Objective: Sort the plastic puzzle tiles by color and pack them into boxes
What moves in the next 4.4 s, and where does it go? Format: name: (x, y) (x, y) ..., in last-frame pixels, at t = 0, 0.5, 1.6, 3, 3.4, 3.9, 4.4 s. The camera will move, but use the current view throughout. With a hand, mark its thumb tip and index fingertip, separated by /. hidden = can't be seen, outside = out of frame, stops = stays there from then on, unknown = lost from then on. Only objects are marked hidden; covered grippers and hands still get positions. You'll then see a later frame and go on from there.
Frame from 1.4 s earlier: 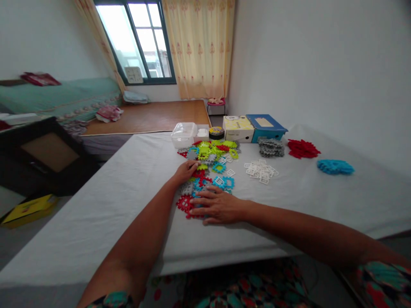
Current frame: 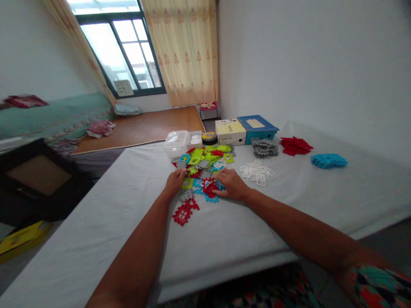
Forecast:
lime green frame tile: (217, 175) (224, 177) hidden (293, 171) (300, 172) stops
right hand: (213, 192)/(212, 180) (220, 184)/(221, 175) (297, 146)/(303, 141) (285, 173)/(290, 167) (297, 177)/(301, 171) (228, 177)/(222, 170) (200, 175)/(194, 167)

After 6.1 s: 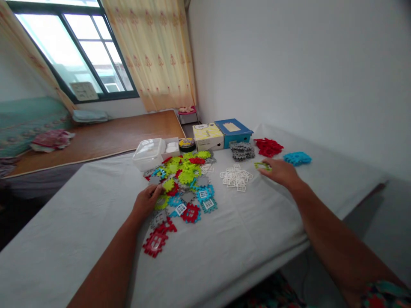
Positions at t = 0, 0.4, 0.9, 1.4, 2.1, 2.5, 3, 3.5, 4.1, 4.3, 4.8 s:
lime green frame tile: (263, 166) (274, 173) (265, 168) (266, 170) (266, 170) (266, 170) (266, 170) hidden hidden hidden hidden
lime green frame tile: hidden hidden hidden hidden (192, 183) (201, 188) (230, 168) (273, 167) (273, 167) (273, 167) hidden
solid lime green tile: hidden hidden hidden hidden hidden hidden (206, 186) (206, 186) (206, 186) (206, 188) (251, 160)
right hand: (258, 169)/(261, 164) (272, 177)/(272, 165) (265, 173)/(266, 165) (214, 185)/(209, 179) (195, 185)/(194, 181) (201, 195)/(198, 182) (228, 172)/(228, 164) (276, 164)/(275, 164) (206, 193)/(208, 184) (205, 194)/(205, 185) (249, 164)/(249, 158)

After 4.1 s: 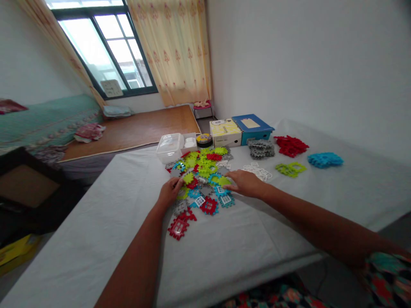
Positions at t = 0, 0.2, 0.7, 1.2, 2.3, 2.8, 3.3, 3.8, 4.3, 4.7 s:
solid lime green tile: (223, 181) (223, 183) (271, 159) (297, 167) stops
blue frame tile: hidden hidden (213, 179) (213, 179) (278, 157) (319, 155) hidden hidden hidden hidden
blue frame tile: hidden hidden hidden hidden hidden hidden hidden (227, 188) (233, 189) (291, 163)
left hand: (183, 181)/(184, 186) (183, 181)/(184, 186) (183, 181)/(184, 184) (184, 181)/(184, 185) (184, 180)/(183, 183) (184, 179)/(183, 184) (233, 204)/(231, 192) (211, 180)/(213, 181) (226, 186)/(226, 184) (228, 191)/(228, 187)
right hand: (224, 188)/(225, 180) (222, 189)/(222, 181) (269, 163)/(269, 157) (259, 171)/(255, 167) (275, 160)/(275, 154) (306, 152)/(306, 147) (243, 181)/(236, 180) (241, 189)/(233, 186) (238, 200)/(228, 187) (291, 169)/(292, 155)

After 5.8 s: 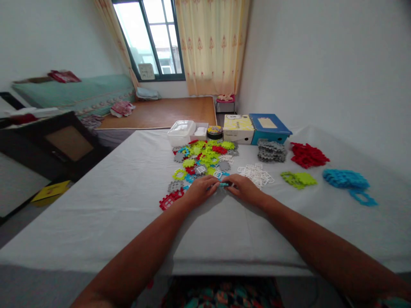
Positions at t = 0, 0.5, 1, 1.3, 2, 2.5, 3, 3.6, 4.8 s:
teal tile with white window: (222, 184) (226, 187) (228, 185) (226, 186) (227, 188) (236, 191) (279, 188) hidden hidden
blue frame tile: hidden hidden (225, 178) (225, 178) (225, 178) (225, 178) (225, 178) (225, 178) (351, 169)
left hand: (218, 186)/(222, 185) (222, 198)/(226, 185) (224, 196)/(226, 186) (223, 194)/(227, 186) (223, 196)/(227, 187) (229, 200)/(231, 192) (232, 195)/(234, 192) (229, 192)/(229, 192) (223, 187)/(223, 186)
right hand: (226, 191)/(221, 184) (230, 187)/(226, 179) (232, 188)/(225, 181) (232, 188)/(226, 181) (229, 184)/(227, 183) (237, 198)/(231, 188) (280, 194)/(277, 180) unknown

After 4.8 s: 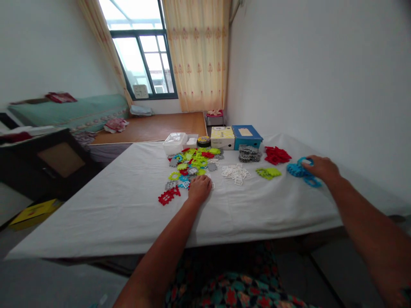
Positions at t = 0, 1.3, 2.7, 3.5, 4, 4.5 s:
red square tile: hidden hidden (200, 190) (209, 192) (249, 157) (268, 149)
left hand: (211, 182)/(211, 183) (217, 188)/(220, 187) (196, 167)/(199, 164) (202, 169)/(205, 166) (207, 173)/(210, 171) (202, 168)/(205, 165)
right hand: (301, 163)/(305, 159) (238, 165)/(234, 163) (222, 184)/(218, 180) (214, 197)/(210, 193) (254, 153)/(253, 154) (263, 148)/(263, 145)

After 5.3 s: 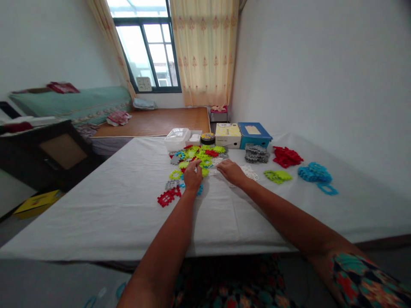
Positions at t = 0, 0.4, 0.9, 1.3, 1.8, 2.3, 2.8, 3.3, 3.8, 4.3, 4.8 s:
solid gray tile: (217, 163) (267, 165) (270, 150) (257, 145) hidden hidden hidden hidden hidden hidden hidden
blue frame tile: hidden hidden hidden hidden (196, 191) (225, 192) (256, 198) (244, 195) (289, 182) (313, 181) hidden
blue notched tile: hidden hidden hidden hidden hidden (215, 188) (245, 189) (233, 188) (228, 178) (231, 183) (240, 185)
left hand: (198, 166)/(201, 162) (202, 169)/(207, 166) (206, 171)/(212, 169) (204, 169)/(210, 166) (179, 163)/(183, 157) (194, 165)/(199, 162) (208, 171)/(212, 170) (231, 188)/(232, 185) (225, 179)/(225, 176) (227, 184)/(228, 180) (227, 184)/(227, 182)
right hand: (218, 170)/(217, 170) (271, 166)/(271, 163) (273, 151)/(274, 148) (261, 139)/(260, 140) (195, 197)/(194, 187) (227, 198)/(225, 191) (260, 204)/(255, 190) (248, 202)/(241, 190) (290, 189)/(292, 180) (304, 184)/(303, 180) (251, 187)/(249, 184)

